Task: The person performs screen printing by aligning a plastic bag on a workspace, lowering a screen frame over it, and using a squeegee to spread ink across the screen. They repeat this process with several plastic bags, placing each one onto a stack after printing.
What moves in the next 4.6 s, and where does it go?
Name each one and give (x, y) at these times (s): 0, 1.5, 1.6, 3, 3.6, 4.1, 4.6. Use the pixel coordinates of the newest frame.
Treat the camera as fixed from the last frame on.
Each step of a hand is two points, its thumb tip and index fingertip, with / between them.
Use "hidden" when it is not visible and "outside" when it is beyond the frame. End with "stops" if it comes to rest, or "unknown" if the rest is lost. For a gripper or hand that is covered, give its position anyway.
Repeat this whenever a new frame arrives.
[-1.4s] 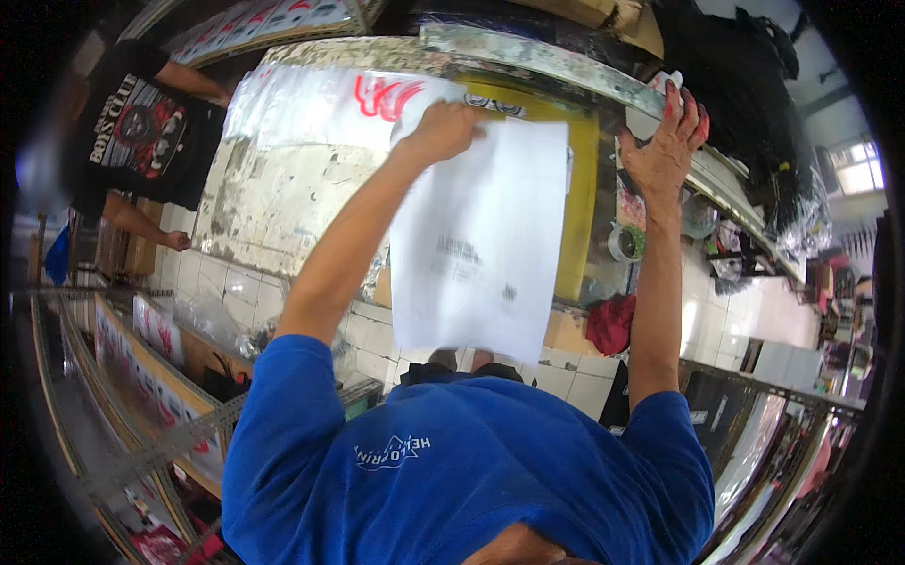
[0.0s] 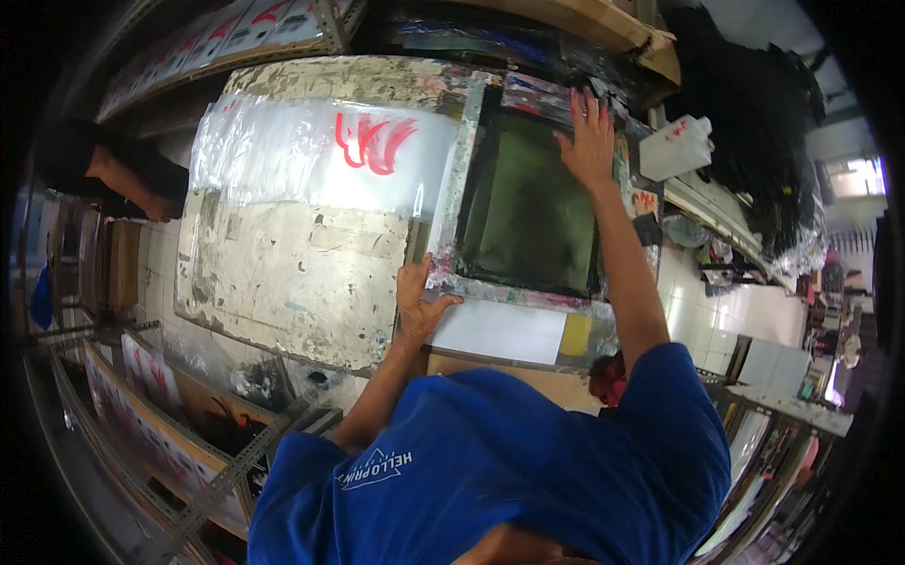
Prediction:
white printed paper sheet: (502, 325) (502, 325) (502, 325) (502, 325) (502, 325) (511, 265) (373, 308)
screen printing frame: (530, 195) (536, 197) (538, 195) (536, 202) (577, 173) (597, 174) (578, 150)
ink-stained squeegee: (544, 99) (523, 252) (524, 249) (549, 103) hidden hidden hidden
left hand: (464, 300)/(430, 255) (463, 297)/(431, 252) (464, 296)/(431, 252) (460, 294)/(425, 253) (443, 243)/(397, 224) (452, 262)/(420, 243) (333, 355)/(326, 343)
right hand: (559, 132)/(574, 88) (539, 267)/(528, 237) (537, 265)/(527, 233) (562, 166)/(577, 106) (646, 218)/(669, 161) (641, 214)/(669, 155) (636, 193)/(655, 145)

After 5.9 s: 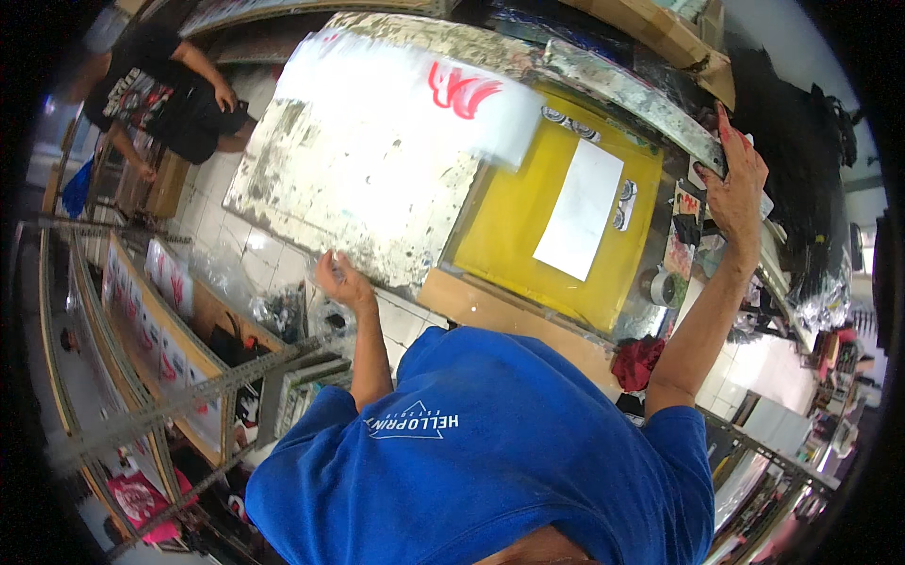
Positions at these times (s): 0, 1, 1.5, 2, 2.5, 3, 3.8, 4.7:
screen printing frame: (629, 96) (629, 97) (641, 98) (654, 102) (658, 102) (663, 106) (587, 172) (586, 172)
clear plastic bag with red print: (481, 113) (464, 120) (470, 124) (555, 177) (564, 176) (564, 176) hidden hidden
left hand: (345, 253)/(335, 251) (493, 118)/(483, 94) (475, 146)/(473, 140) (562, 219)/(574, 192) (580, 213)/(589, 185) (585, 216)/(594, 187) (505, 242)/(477, 196) (511, 249)/(486, 203)
right hand: (708, 168)/(719, 113) (711, 165)/(722, 110) (713, 164)/(721, 109) (700, 158)/(721, 98) (699, 157)/(722, 94) (706, 160)/(722, 96) (618, 175)/(628, 129) (618, 115)/(610, 94)

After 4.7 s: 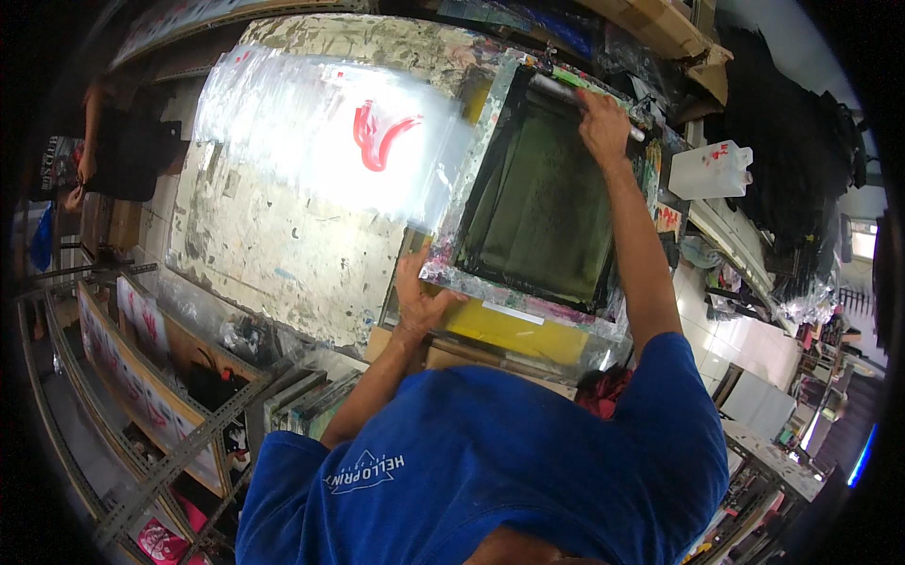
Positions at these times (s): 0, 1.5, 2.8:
ink-stained squeegee: (583, 105) (539, 265) (594, 145)
right hand: (586, 114)/(576, 89) (556, 269)/(554, 221) (603, 148)/(611, 115)

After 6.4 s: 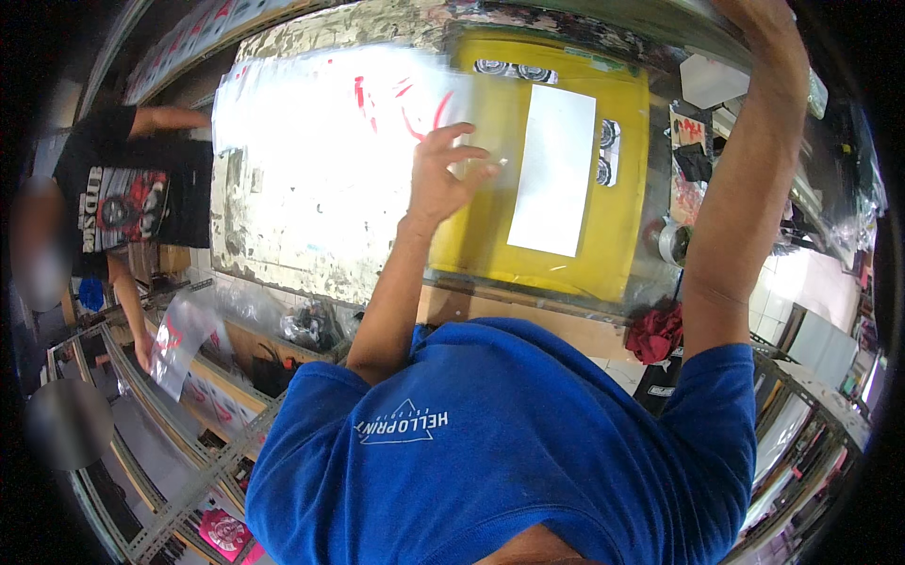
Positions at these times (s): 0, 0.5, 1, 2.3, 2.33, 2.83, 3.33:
screen printing frame: hidden hidden (678, 34) (556, 121) (555, 124) (549, 132) (557, 124)
ink-stained squeegee: hidden hidden hidden (559, 156) (563, 144) (560, 19) (580, 76)
clear plastic bag with red print: (455, 134) (534, 136) (533, 134) hidden hidden hidden hidden
left hand: (483, 161)/(481, 144) (556, 176)/(563, 141) (558, 169)/(563, 133) (479, 232)/(446, 198) (479, 232)/(446, 198) (476, 237)/(443, 200) (476, 230)/(435, 196)

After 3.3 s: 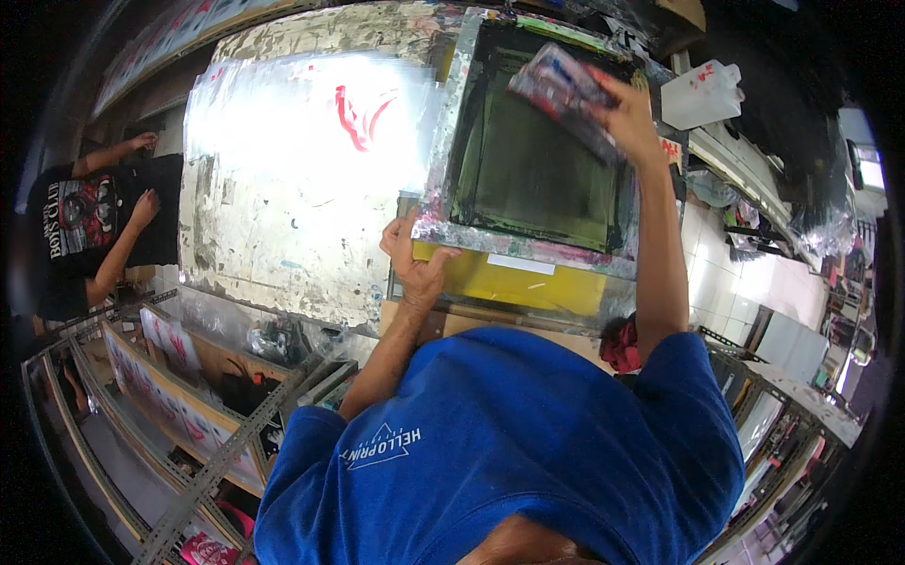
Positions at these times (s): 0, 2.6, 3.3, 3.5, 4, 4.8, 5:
screen printing frame: (540, 144) hidden (687, 77) (688, 78) (688, 75) (549, 137) (540, 140)
ink-stained squeegee: (568, 99) hidden hidden hidden hidden (551, 200) (536, 218)
clear plastic bag with red print: (379, 127) (452, 152) (510, 154) (509, 154) (513, 154) hidden hidden
left hand: (456, 248)/(416, 213) (469, 181)/(465, 164) (522, 180)/(521, 146) (524, 179)/(523, 145) (531, 179)/(530, 145) (468, 244)/(422, 196) (464, 249)/(426, 209)

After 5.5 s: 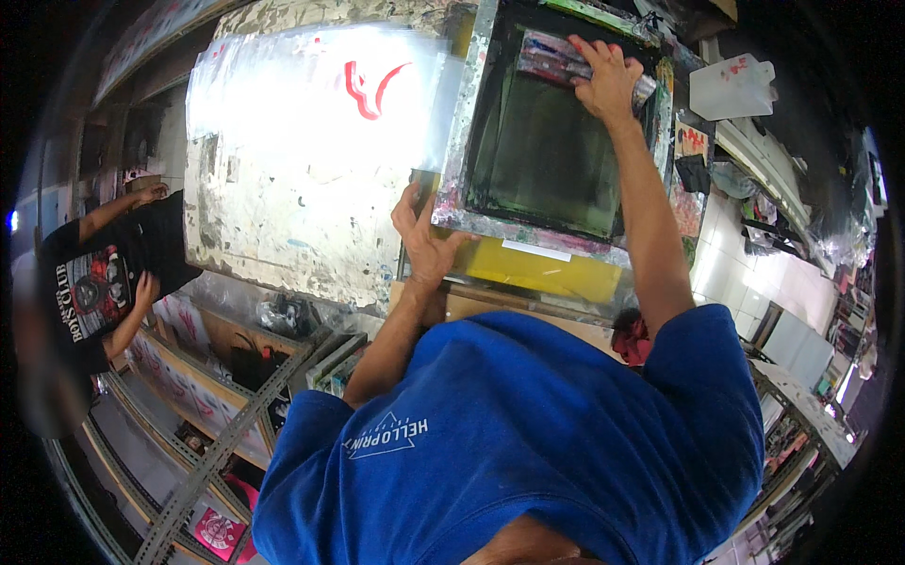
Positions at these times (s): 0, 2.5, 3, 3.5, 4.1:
screen printing frame: (554, 134) hidden hidden (740, 79) (740, 76)
clear plastic bag with red print: hidden (304, 125) (181, 315) (181, 315) hidden
clear plastic bag with red print: (387, 102) (387, 102) (399, 108) (480, 125) (534, 134)
left hand: (471, 234)/(439, 193) (277, 154)/(255, 161) (424, 134)/(418, 131) (496, 155)/(494, 132) (551, 163)/(557, 127)

